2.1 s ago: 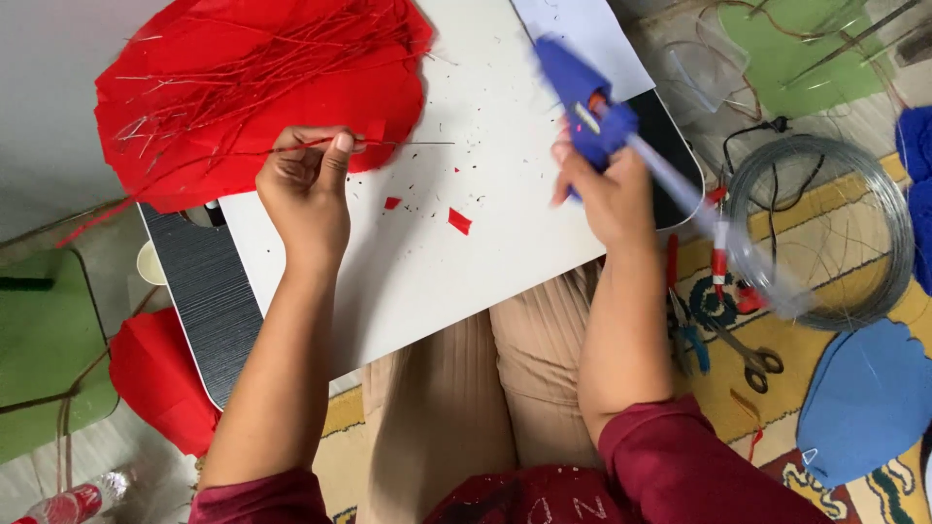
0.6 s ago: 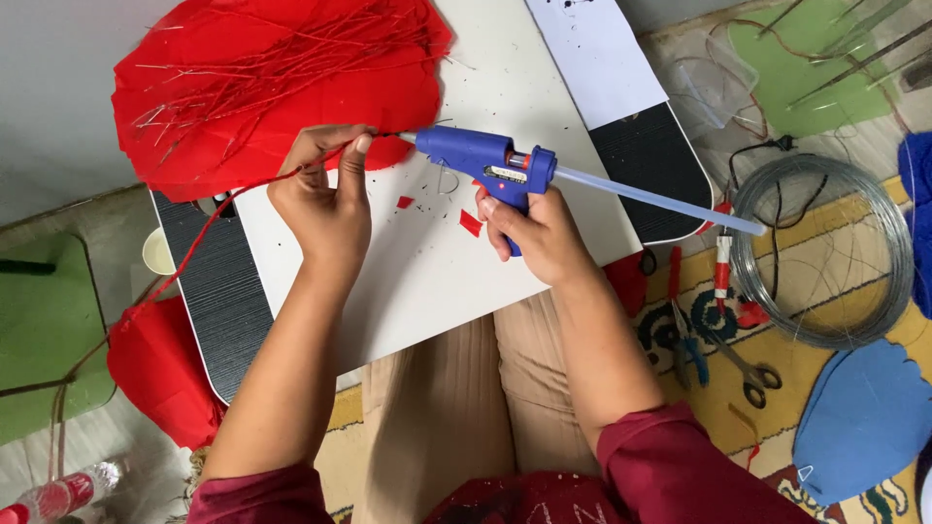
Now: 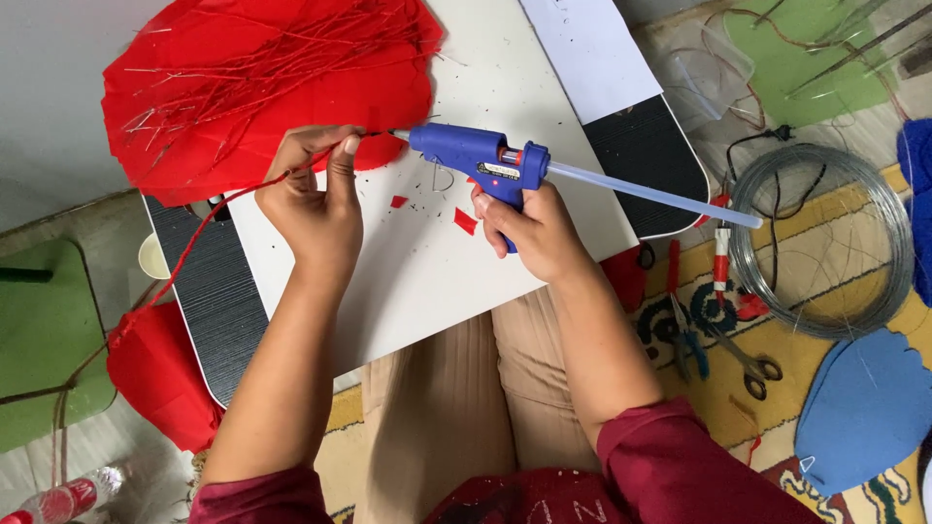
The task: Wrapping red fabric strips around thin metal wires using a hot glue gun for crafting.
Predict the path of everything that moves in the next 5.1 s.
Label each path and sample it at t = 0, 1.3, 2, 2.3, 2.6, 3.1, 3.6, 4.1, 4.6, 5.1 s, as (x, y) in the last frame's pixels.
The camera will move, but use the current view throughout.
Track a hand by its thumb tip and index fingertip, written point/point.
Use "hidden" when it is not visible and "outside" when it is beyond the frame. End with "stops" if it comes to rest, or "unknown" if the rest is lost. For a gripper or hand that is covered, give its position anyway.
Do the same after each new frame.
blue hot glue gun: (485, 157) (482, 160) (477, 162) (479, 179) (456, 193) (459, 196) (467, 192) (561, 127) (552, 141) (552, 141)
thin wire wrapped in red fabric: (269, 182) (273, 184) (271, 180) (263, 174) (261, 172) (265, 173) (276, 189) (281, 152) (340, 156) (352, 138)
left hand: (351, 132)/(351, 133) (354, 135)/(355, 136) (347, 135)/(350, 135) (344, 132)/(348, 134) (340, 133)/(343, 132) (345, 131)/(344, 130) (360, 136)/(366, 138) (360, 137)/(359, 136) (423, 186)/(423, 180) (426, 184)/(424, 185)
right hand: (481, 197)/(476, 201) (476, 204)/(475, 221) (486, 199)/(488, 184) (488, 207)/(489, 183) (481, 231)/(472, 195) (475, 228)/(473, 201) (480, 220)/(480, 198) (555, 168)/(581, 136) (485, 186)/(472, 175) (449, 204)/(449, 206)

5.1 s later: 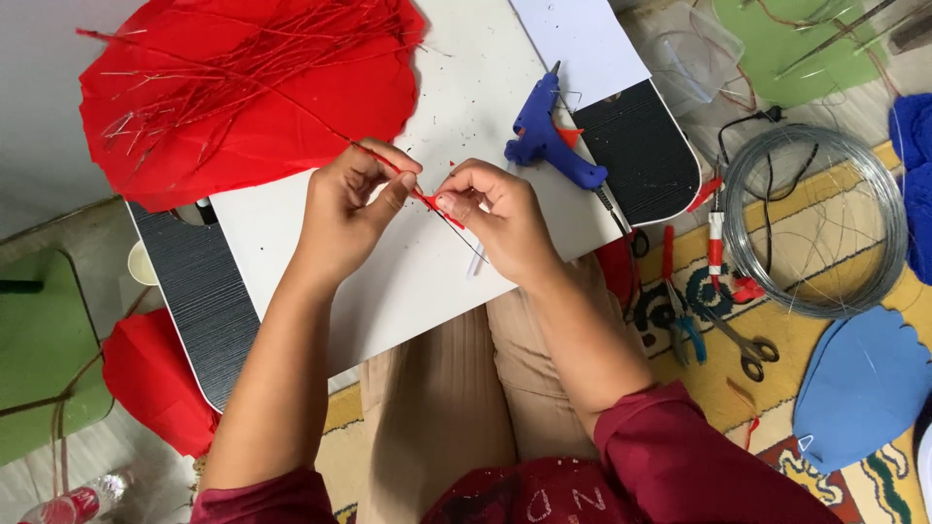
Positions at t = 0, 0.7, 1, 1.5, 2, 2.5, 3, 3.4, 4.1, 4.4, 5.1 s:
thin wire wrapped in red fabric: (335, 132) (363, 135) (372, 129) (355, 130) (368, 137) (348, 131) (330, 135) (355, 138) (403, 152) (390, 149) (407, 144)
left hand: (413, 178)/(411, 178) (413, 182)/(410, 183) (409, 191)/(420, 167) (402, 180)/(407, 158) (410, 198)/(406, 186) (403, 167)/(397, 172) (411, 170)/(393, 163) (416, 184)/(424, 161) (424, 199)/(410, 191) (417, 215)/(413, 214) (426, 197)/(415, 197)
right hand: (438, 196)/(438, 199) (435, 202)/(434, 201) (437, 203)/(434, 209) (438, 198)/(427, 204) (443, 203)/(435, 209) (441, 201)/(433, 206) (438, 206)/(430, 217) (437, 208)/(428, 219) (425, 224)/(425, 230) (423, 235)/(428, 236) (434, 228)/(439, 249)

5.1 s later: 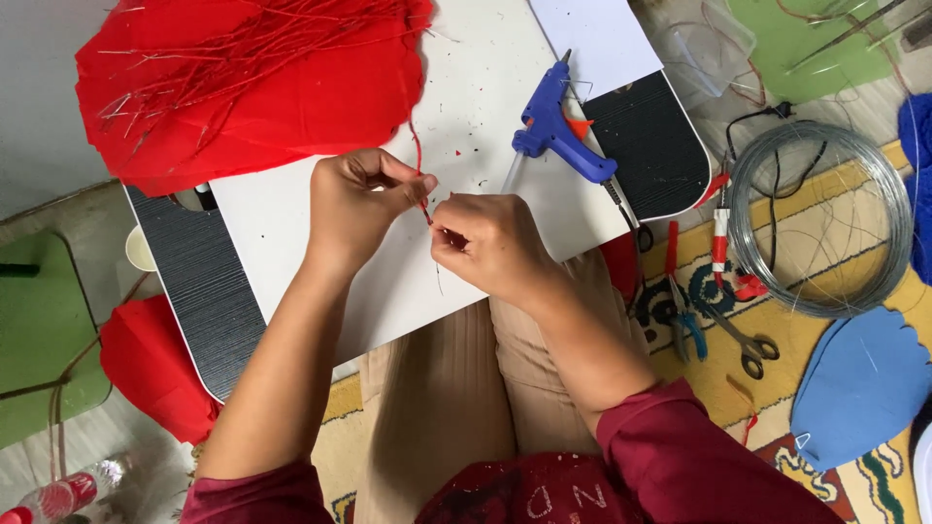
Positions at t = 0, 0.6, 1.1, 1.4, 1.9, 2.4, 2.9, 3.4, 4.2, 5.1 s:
thin wire wrapped in red fabric: (414, 131) (387, 125) (359, 121) (373, 156) (404, 133) (328, 122) (333, 145) (326, 143) (306, 131) (309, 126)
left hand: (432, 186)/(420, 187) (447, 183)/(428, 188) (438, 172)/(407, 180) (426, 192)/(431, 182) (436, 189)/(422, 183) (427, 172)/(407, 171) (428, 168)/(409, 173) (425, 163)/(405, 173) (403, 150)/(389, 165) (407, 151)/(389, 158)
right hand: (440, 219)/(444, 241) (442, 231)/(445, 238) (439, 210)/(439, 217) (443, 213)/(438, 213) (440, 212)/(441, 217) (459, 190)/(439, 185) (433, 192)/(433, 188) (431, 194)/(424, 192) (429, 186)/(430, 183) (486, 162)/(498, 185)

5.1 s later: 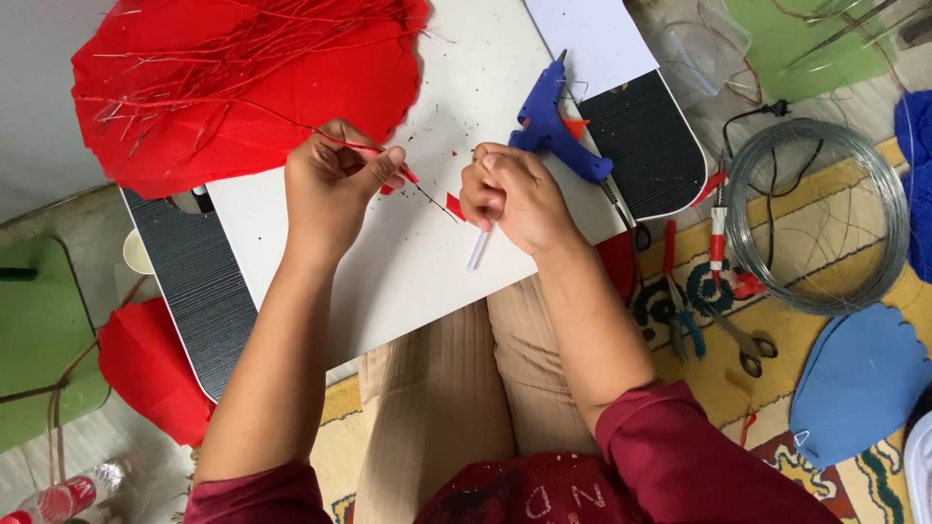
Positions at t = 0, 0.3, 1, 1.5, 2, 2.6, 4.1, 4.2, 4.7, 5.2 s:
blue hot glue gun: (546, 119) (546, 119) (546, 119) (541, 112) (553, 100) (526, 122) (464, 156) (473, 150) (510, 122) (545, 91)
thin wire wrapped in red fabric: (306, 128) (305, 128) (324, 154) (278, 139) (264, 140) (240, 171) (274, 194) (266, 193) (253, 180) (292, 185)
left hand: (404, 152)/(386, 160) (403, 148)/(385, 157) (428, 168)/(410, 165) (378, 142)/(373, 138) (361, 129)/(345, 117) (332, 111)/(309, 108) (358, 125)/(344, 127) (348, 122)/(334, 124) (351, 127)/(331, 124) (397, 192)/(388, 183)
right hand: (482, 163)/(495, 186) (465, 174)/(460, 182) (434, 182)/(435, 181) (551, 145)/(556, 91) (563, 152)/(572, 108) (560, 177)/(494, 138) (505, 202)/(464, 175) (516, 196)/(475, 172) (531, 166)/(527, 116) (546, 124)/(527, 110)

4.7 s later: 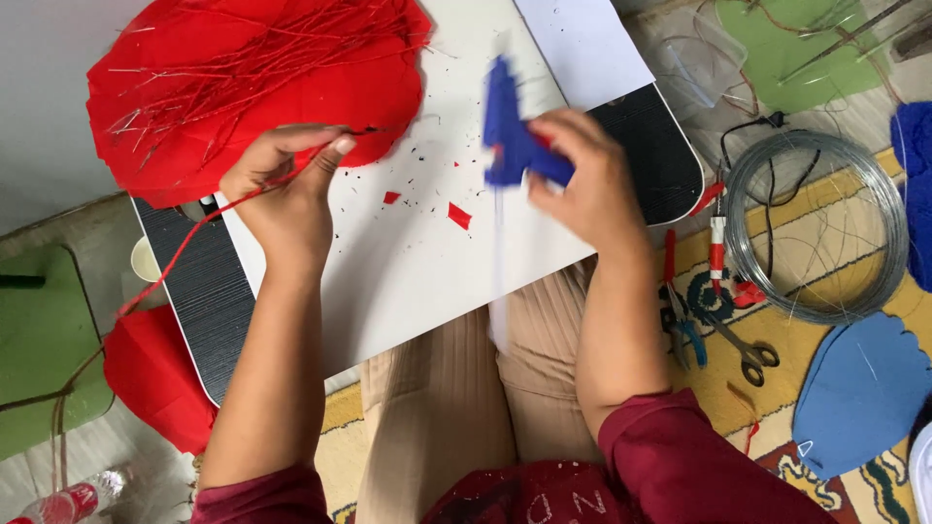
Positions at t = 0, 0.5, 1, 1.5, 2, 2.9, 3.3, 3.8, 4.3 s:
blue hot glue gun: (510, 134) (543, 104) (545, 119) stops
thin wire wrapped in red fabric: (262, 189) (299, 193) (305, 185) (303, 154) (344, 132) (288, 140) (293, 126) (320, 119) (297, 116)
left hand: (357, 139)/(337, 136) (400, 200)/(392, 192) (419, 204)/(402, 194) (404, 171)/(392, 170) (389, 165)/(374, 172) (397, 158)/(373, 170) (397, 160)/(367, 175) (374, 148)/(371, 172) (356, 131)/(350, 153)
right hand: (530, 176)/(526, 128) (544, 136)/(526, 122) (458, 231)/(426, 214) (441, 223)/(418, 194) (429, 218)/(405, 184) (438, 211)/(409, 185) (422, 227)/(423, 192) (427, 208)/(404, 181) (464, 174)/(472, 186)

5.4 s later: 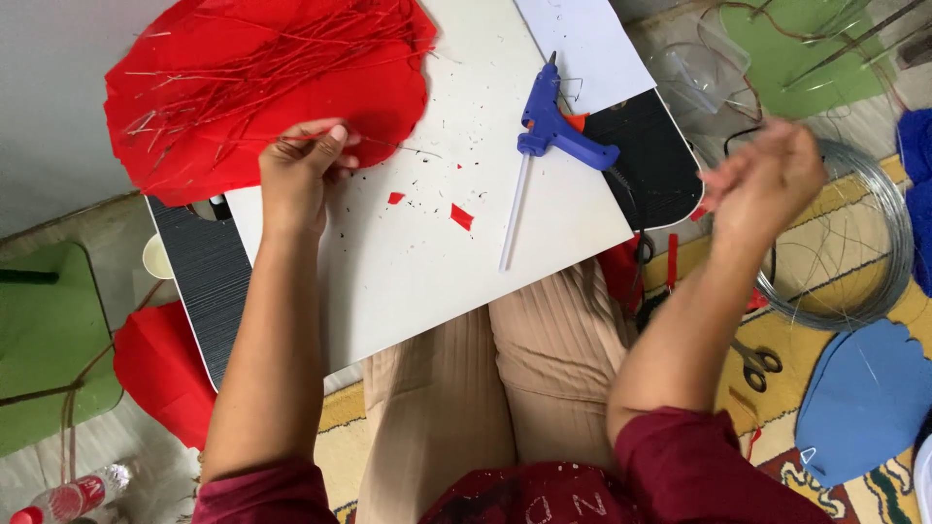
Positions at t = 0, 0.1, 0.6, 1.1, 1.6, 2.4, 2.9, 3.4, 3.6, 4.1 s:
thin wire wrapped in red fabric: (277, 140) (285, 137) (309, 131) (319, 134) (339, 116) (312, 134) (314, 137) (338, 139) (371, 165) (352, 160)
narrow red fabric strip: (671, 258) (671, 258) (671, 258) (675, 250) (801, 221) (418, 254) stops
left hand: (342, 128)/(342, 122) (346, 128)/(351, 127) (352, 129)/(351, 115) (356, 134)/(357, 114) (345, 138)/(356, 122) (335, 147)/(329, 132) (354, 148)/(350, 136) (352, 127)/(362, 113) (402, 152)/(410, 144) (374, 148)/(383, 143)
right hand: (772, 134)/(755, 121) (798, 151)/(760, 186) (624, 272)/(615, 257) (662, 266)/(690, 253) (850, 203)/(845, 219) (469, 149)/(473, 129) (490, 128)/(507, 154) (590, 122)/(581, 137) (516, 155)/(530, 129) (561, 152)/(574, 120)

